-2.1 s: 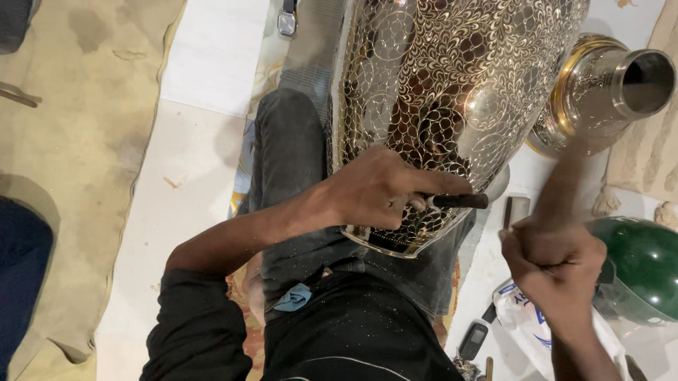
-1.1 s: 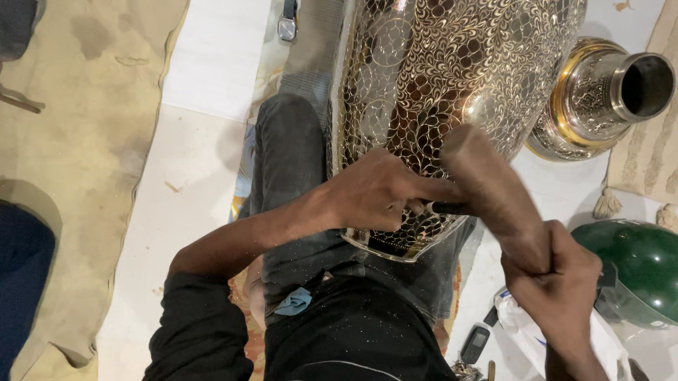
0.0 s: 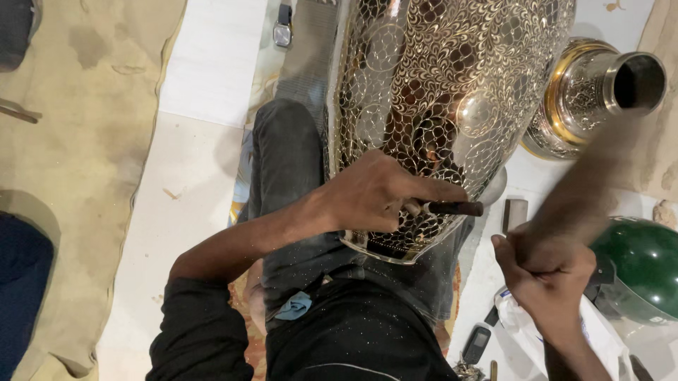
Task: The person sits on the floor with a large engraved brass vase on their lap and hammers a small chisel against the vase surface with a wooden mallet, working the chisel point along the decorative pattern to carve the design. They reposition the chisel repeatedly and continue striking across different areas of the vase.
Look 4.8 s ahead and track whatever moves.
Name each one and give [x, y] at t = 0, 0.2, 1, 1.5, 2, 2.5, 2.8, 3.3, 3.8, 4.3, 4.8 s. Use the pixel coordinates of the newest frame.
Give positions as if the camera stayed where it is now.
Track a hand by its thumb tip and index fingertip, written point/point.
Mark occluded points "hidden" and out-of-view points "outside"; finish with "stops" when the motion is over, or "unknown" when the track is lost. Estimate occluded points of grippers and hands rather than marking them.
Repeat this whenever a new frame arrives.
small dark metal chisel: [449, 208] [448, 207] [250, 159] [343, 186] [356, 198] [368, 209] [371, 209] [374, 208] [378, 208] [382, 207] [384, 213]
wooden stick mallet: [581, 190] [592, 182] [496, 227] [492, 151] [374, 204] [391, 181] [365, 163] [354, 167] [384, 185] [373, 157] [394, 189]
left hand: [406, 198]/[461, 199] [399, 207]/[458, 200] [267, 168]/[250, 145] [357, 195]/[346, 169] [357, 206]/[360, 205] [358, 203]/[371, 196] [363, 201]/[375, 193] [370, 204]/[379, 212] [367, 201]/[383, 201] [370, 199]/[385, 190] [370, 202]/[388, 196]
right hand: [506, 245]/[517, 245] [506, 241]/[517, 245] [465, 245]/[469, 236] [463, 246]/[479, 228] [493, 263]/[473, 207] [512, 252]/[510, 235] [492, 244]/[493, 215] [495, 245]/[492, 218] [505, 244]/[498, 221] [501, 232]/[496, 202] [513, 238]/[508, 218]

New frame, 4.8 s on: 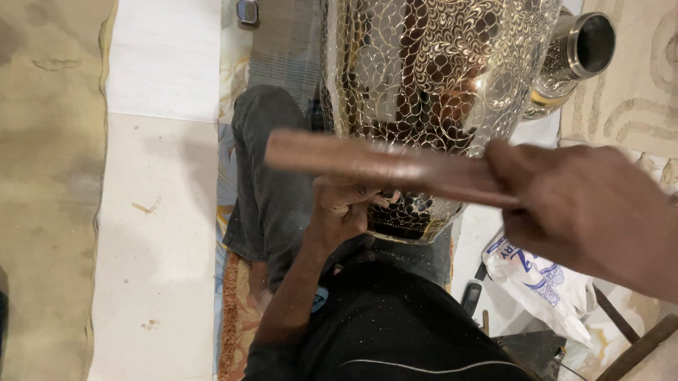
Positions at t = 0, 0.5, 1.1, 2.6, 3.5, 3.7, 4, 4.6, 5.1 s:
small dark metal chisel: [386, 195] [386, 192] [387, 195] [381, 193] hidden hidden hidden [366, 171] [375, 179]
wooden stick mallet: [394, 169] [380, 151] [395, 164] [394, 150] [405, 176] [409, 172] [401, 169] [427, 117] [393, 116]
left hand: [368, 185]/[390, 178] [364, 188]/[390, 175] [374, 188]/[393, 180] [368, 191]/[390, 186] [368, 196]/[379, 199] [369, 199]/[379, 196] [370, 205]/[377, 194] [373, 179]/[374, 159] [372, 173]/[382, 165]
right hand: [518, 202]/[510, 184] [520, 202]/[510, 178] [519, 201]/[515, 185] [513, 213]/[511, 185] [525, 211]/[519, 190] [526, 212]/[523, 192] [512, 216]/[513, 187] [481, 228]/[485, 195] [490, 208]/[479, 155]

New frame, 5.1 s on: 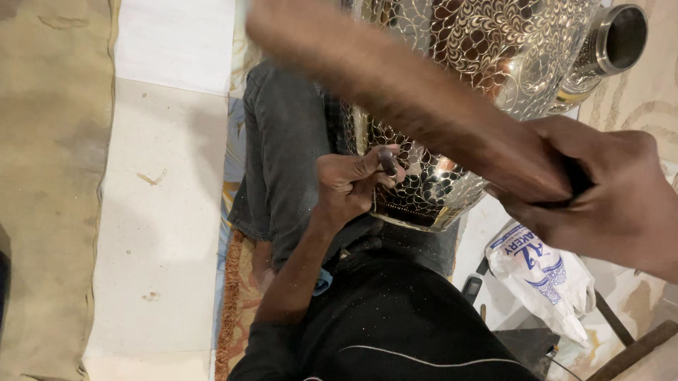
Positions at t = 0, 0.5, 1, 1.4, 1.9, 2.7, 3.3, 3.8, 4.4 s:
small dark metal chisel: [388, 163] [393, 166] [393, 169] [395, 172] [397, 165] [399, 161] [400, 160] [399, 163] [407, 159]
wooden stick mallet: [413, 97] [401, 126] [399, 135] [406, 145] [408, 133] [381, 100] [405, 117] [416, 123] [475, 77]
left hand: [385, 157]/[397, 149] [385, 153]/[401, 148] [390, 154]/[410, 145] [385, 156]/[406, 153] [395, 155]/[407, 140] [390, 150]/[407, 149] [384, 156]/[408, 139] [384, 160]/[405, 146] [382, 173]/[412, 152]
right hand: [506, 198]/[500, 144] [539, 201]/[536, 170] [514, 187]/[523, 154] [529, 191]/[535, 165] [529, 180]/[538, 153] [521, 187]/[529, 156] [531, 180]/[533, 154] [533, 184]/[538, 146] [546, 195]/[548, 160]

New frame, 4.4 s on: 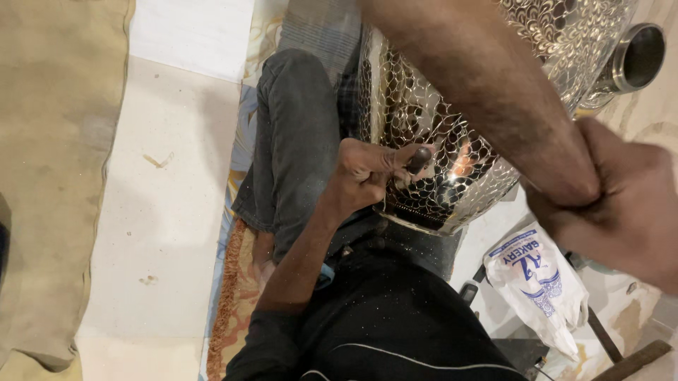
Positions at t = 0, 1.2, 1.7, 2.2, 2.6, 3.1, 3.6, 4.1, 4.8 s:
small dark metal chisel: [417, 162] [401, 141] [405, 150] [405, 147] [406, 147] [407, 147] [408, 153] [410, 147] [412, 147]
wooden stick mallet: [493, 85] [514, 94] [452, 116] [449, 69] [424, 86] [423, 89] [412, 117] [404, 87] [411, 89]
left hand: [391, 173]/[425, 155] [407, 157]/[406, 122] [395, 147]/[410, 130] [394, 149]/[405, 130] [399, 152]/[410, 134] [400, 149]/[412, 132] [400, 149]/[413, 133] [402, 148]/[414, 136] [403, 146]/[418, 129]
right hand: [554, 208]/[559, 173] [503, 220]/[522, 204] [538, 200]/[538, 147] [566, 184]/[563, 132] [545, 168]/[547, 138] [551, 156]/[557, 139] [541, 174]/[544, 145] [538, 165]/[546, 148] [546, 168]/[546, 147]

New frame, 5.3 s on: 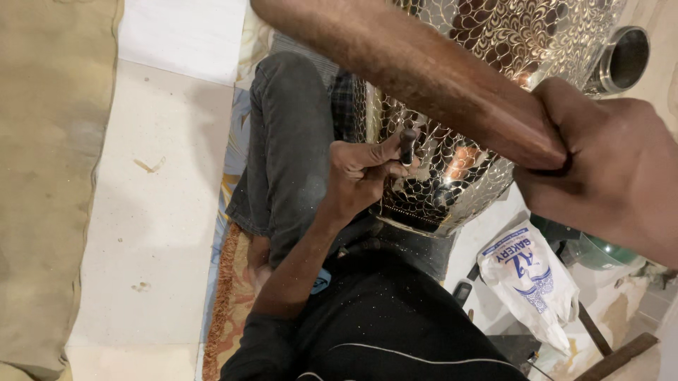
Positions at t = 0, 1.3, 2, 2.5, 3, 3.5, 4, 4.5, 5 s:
small dark metal chisel: [408, 148] [404, 151] [404, 150] [418, 147] [418, 146] [418, 146] [418, 145] [369, 119] [406, 145]
wooden stick mallet: [418, 74] [407, 95] [413, 107] [568, 71] [474, 62] [512, 63] [513, 68] [507, 84] [542, 160]
left hand: [402, 150]/[413, 132] [399, 149]/[410, 136] [400, 147]/[415, 134] [410, 153]/[421, 134] [404, 151]/[420, 131] [406, 148]/[419, 133] [400, 155]/[417, 131] [382, 136]/[373, 99] [398, 160]/[418, 141]
right hand: [539, 172]/[546, 148] [533, 163]/[534, 138] [535, 192]/[536, 161] [530, 179]/[543, 151] [540, 181]/[550, 144] [543, 182]/[556, 139] [538, 184]/[554, 144] [504, 197]/[525, 177] [453, 233]/[467, 222]

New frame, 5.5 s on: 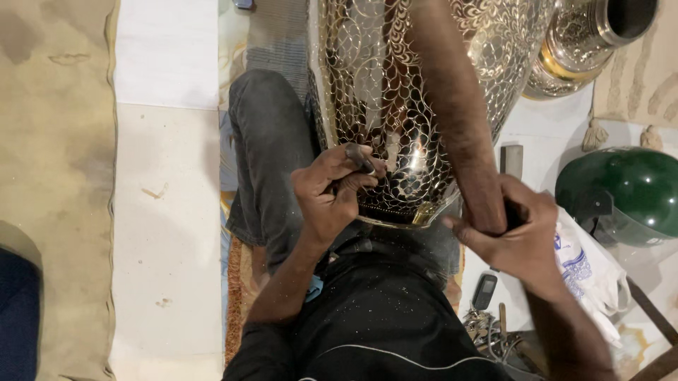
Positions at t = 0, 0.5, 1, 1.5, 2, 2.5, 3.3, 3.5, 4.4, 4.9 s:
small dark metal chisel: [362, 161] hidden hidden hidden [359, 170] [362, 169] [368, 178] [370, 178] [371, 181] [372, 175]
wooden stick mallet: [458, 114] [376, 147] [358, 137] [366, 154] [312, 105] [281, 80] [314, 120] [323, 125] [318, 117] [290, 82]
left hand: [363, 165]/[368, 149] [355, 170]/[364, 168] [355, 170]/[367, 162] [360, 171]/[368, 171] [353, 175]/[363, 155] [357, 172]/[365, 151] [351, 178]/[369, 162] [357, 177]/[373, 164] [362, 176]/[373, 166] [365, 173]/[378, 161]
right hand: [453, 221]/[466, 195] [526, 212]/[507, 170] [526, 203]/[509, 167] [520, 189]/[510, 160] [500, 192]/[483, 148] [482, 180]/[482, 139] [501, 192]/[492, 159] [495, 192]/[489, 158] [503, 200]/[491, 177] [488, 192]/[490, 151]

